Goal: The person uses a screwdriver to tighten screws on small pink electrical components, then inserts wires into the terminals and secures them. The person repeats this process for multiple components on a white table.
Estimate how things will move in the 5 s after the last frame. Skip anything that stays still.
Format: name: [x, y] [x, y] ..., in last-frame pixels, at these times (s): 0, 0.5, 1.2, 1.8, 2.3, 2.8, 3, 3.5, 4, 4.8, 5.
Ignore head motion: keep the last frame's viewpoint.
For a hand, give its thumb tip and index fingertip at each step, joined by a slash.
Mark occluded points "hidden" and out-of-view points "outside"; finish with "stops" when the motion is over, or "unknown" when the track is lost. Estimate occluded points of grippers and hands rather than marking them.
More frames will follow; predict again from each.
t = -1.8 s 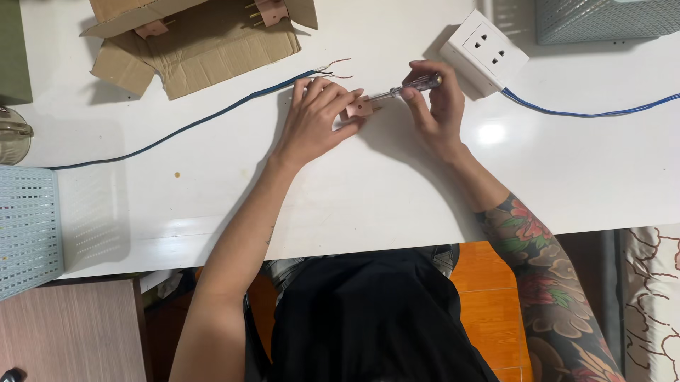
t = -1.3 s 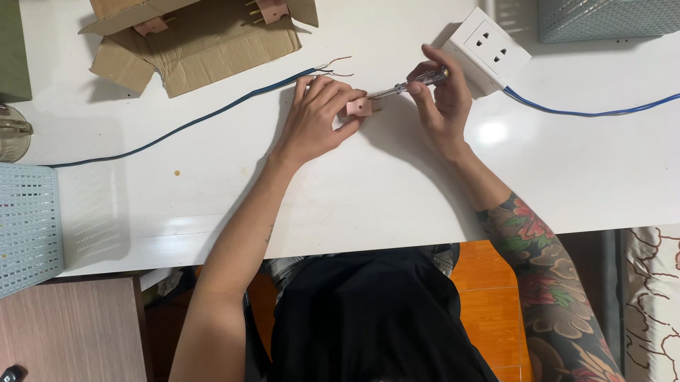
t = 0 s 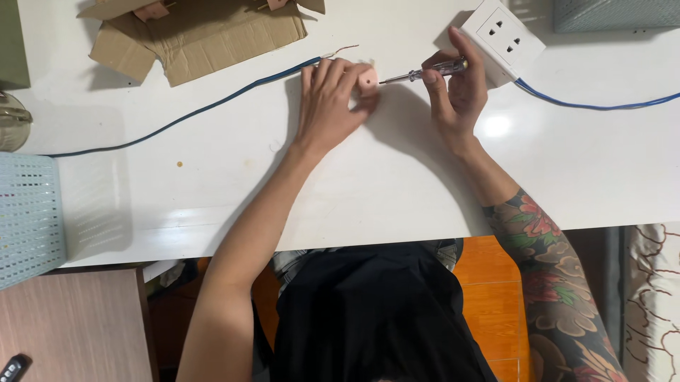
clear-handled tester screwdriver: [422, 74] [410, 87] [406, 93] [402, 94] [392, 90] [393, 95] stops
pink plug body with brass prongs: [367, 81] [375, 101] [376, 108] stops
left hand: [370, 96]/[368, 68] [381, 113]/[379, 92] [387, 122]/[379, 98] [387, 121]/[379, 102] [389, 119]/[378, 105] [389, 121]/[378, 107] [389, 119]/[379, 106] stops
right hand: [429, 69]/[453, 36] [412, 82]/[433, 45] [403, 93]/[425, 54] [400, 91]/[422, 54] [395, 80]/[397, 69] [390, 99]/[387, 86] [415, 82]/[396, 76] [404, 88]/[402, 65] [396, 89]/[398, 72] [409, 86]/[398, 70] [397, 93]/[397, 73]

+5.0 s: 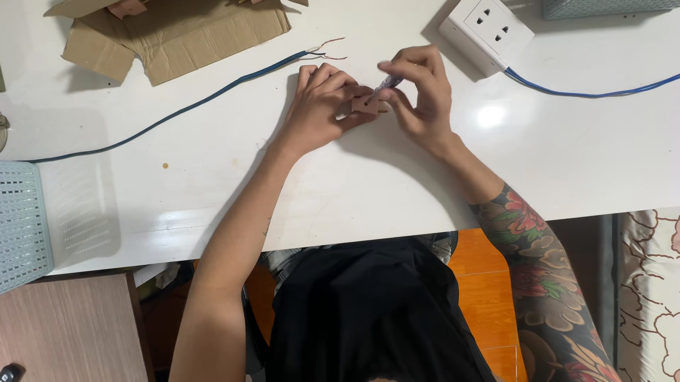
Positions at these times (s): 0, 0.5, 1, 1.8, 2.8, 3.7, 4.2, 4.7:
clear-handled tester screwdriver: [385, 86] [385, 87] [417, 64] [400, 61] [363, 76] [368, 64] [423, 53] [426, 77]
pink plug body with brass prongs: [365, 105] [365, 106] [363, 108] [345, 103] [314, 77] [317, 72] [360, 93] [359, 109]
tiny metal nut: hidden hidden hidden [361, 104] [361, 104] [345, 76] hidden hidden
left hand: [376, 115]/[372, 98] [377, 115]/[369, 102] [370, 115]/[365, 100] [346, 89]/[356, 77] [288, 64]/[305, 54] [292, 61]/[307, 45] [356, 96]/[362, 74] [367, 115]/[369, 96]
right hand: [384, 87]/[383, 66] [387, 84]/[383, 66] [446, 50]/[439, 32] [415, 64]/[415, 38] [378, 70]/[374, 62] [392, 56]/[387, 46] [442, 60]/[446, 47] [441, 83]/[441, 67]

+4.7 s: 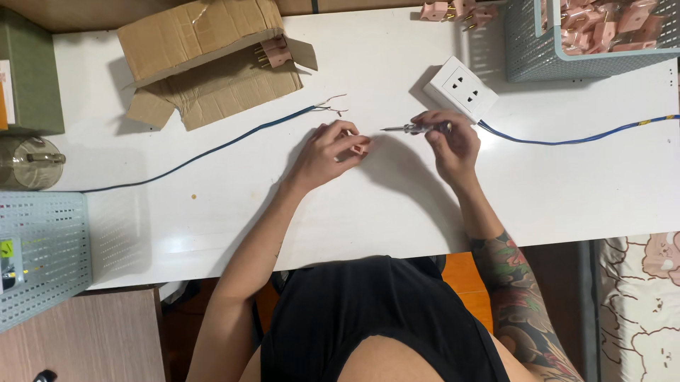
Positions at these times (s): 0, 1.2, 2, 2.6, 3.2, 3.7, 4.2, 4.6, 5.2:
clear-handled tester screwdriver: [412, 128] [379, 189] [398, 152] [430, 136] [425, 149] [376, 168] [409, 138] [421, 128] [376, 121]
pink plug body with brass prongs: [358, 146] [373, 148] [383, 120] [379, 103] [364, 100] [329, 149] [344, 158] [350, 155] [354, 150]
pink plug cover: hidden [364, 154] [365, 153] [360, 136] [361, 138] [361, 138] [367, 109] stops
left hand: [364, 154]/[367, 139] [366, 168]/[369, 128] [369, 169]/[372, 134] [370, 139]/[366, 108] [386, 100]/[377, 87] [315, 148]/[324, 152] [348, 167]/[337, 146] [356, 165]/[349, 148] [367, 158]/[355, 145]
right hand: [423, 134]/[424, 121] [384, 204]/[375, 208] [400, 171]/[395, 167] [430, 151]/[429, 144] [431, 163]/[436, 160] [385, 173]/[387, 163] [421, 149]/[424, 140] [421, 126]/[423, 112] [373, 126]/[378, 112]

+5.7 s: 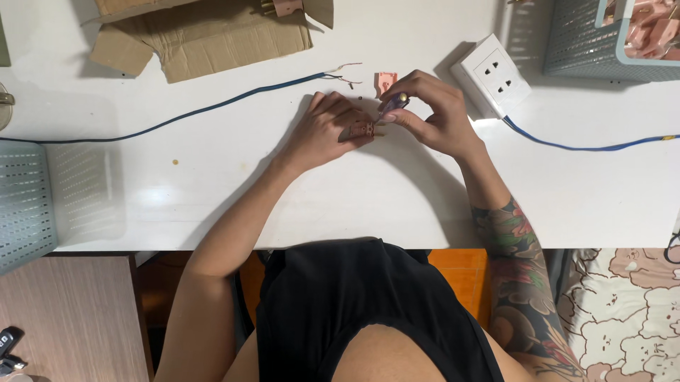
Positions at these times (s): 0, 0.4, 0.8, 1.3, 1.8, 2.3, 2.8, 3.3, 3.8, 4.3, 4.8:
clear-handled tester screwdriver: [391, 107] [384, 115] [384, 118] [384, 119] [383, 122] [382, 121] [383, 120] [384, 125] [381, 126] [390, 121] [392, 121]
right hand: [381, 116]/[384, 100] [374, 129]/[385, 111] [376, 133]/[389, 112] [376, 135]/[388, 113] [376, 140]/[389, 117] [381, 125]/[369, 107] [386, 118]/[382, 104] [392, 125]/[381, 112] [377, 133]/[376, 110] [399, 123]/[393, 101] [402, 123]/[396, 98]

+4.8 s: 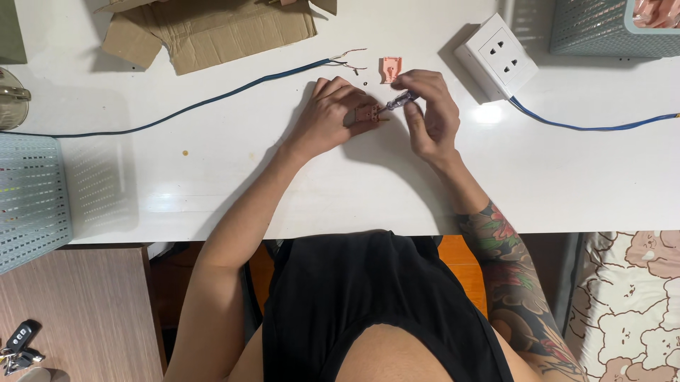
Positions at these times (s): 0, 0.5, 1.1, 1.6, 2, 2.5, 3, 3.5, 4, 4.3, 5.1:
clear-handled tester screwdriver: [397, 102] [395, 104] [438, 79] [453, 67] [458, 57] [433, 43] [420, 48] stops
left hand: [383, 126]/[374, 106] [381, 128]/[375, 109] [378, 124]/[369, 113] [352, 86]/[346, 78] [356, 86]/[348, 72] [370, 124]/[358, 115] [342, 81]/[339, 72] [319, 68]/[323, 66] [321, 68]/[322, 62] [327, 67]/[316, 41] [376, 130]/[367, 107]
right hand: [407, 103]/[401, 78] [394, 108]/[397, 76] [454, 78]/[463, 57] [473, 60]/[483, 41] [477, 58]/[488, 47] [440, 59]/[440, 55] [428, 65]/[426, 49] [407, 78]/[404, 57] [407, 75]/[404, 55] [411, 73]/[404, 57] [381, 111]/[384, 104]

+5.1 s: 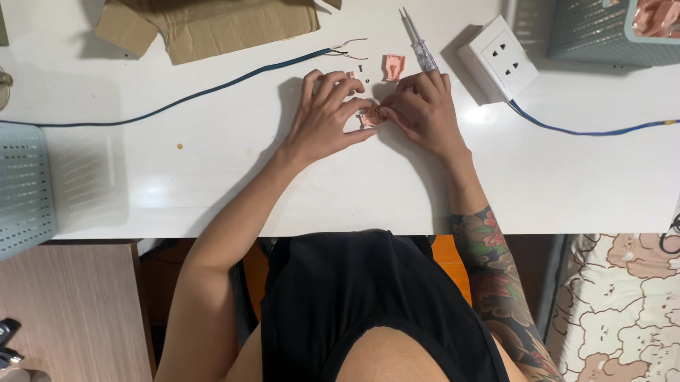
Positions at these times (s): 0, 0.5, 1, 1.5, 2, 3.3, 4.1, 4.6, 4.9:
right hand: [383, 108]/[386, 102] [386, 107]/[384, 98] [382, 109]/[385, 104] [380, 106]/[383, 103] [380, 119]/[384, 114] [388, 113]/[391, 109] [402, 109]/[397, 97] stops

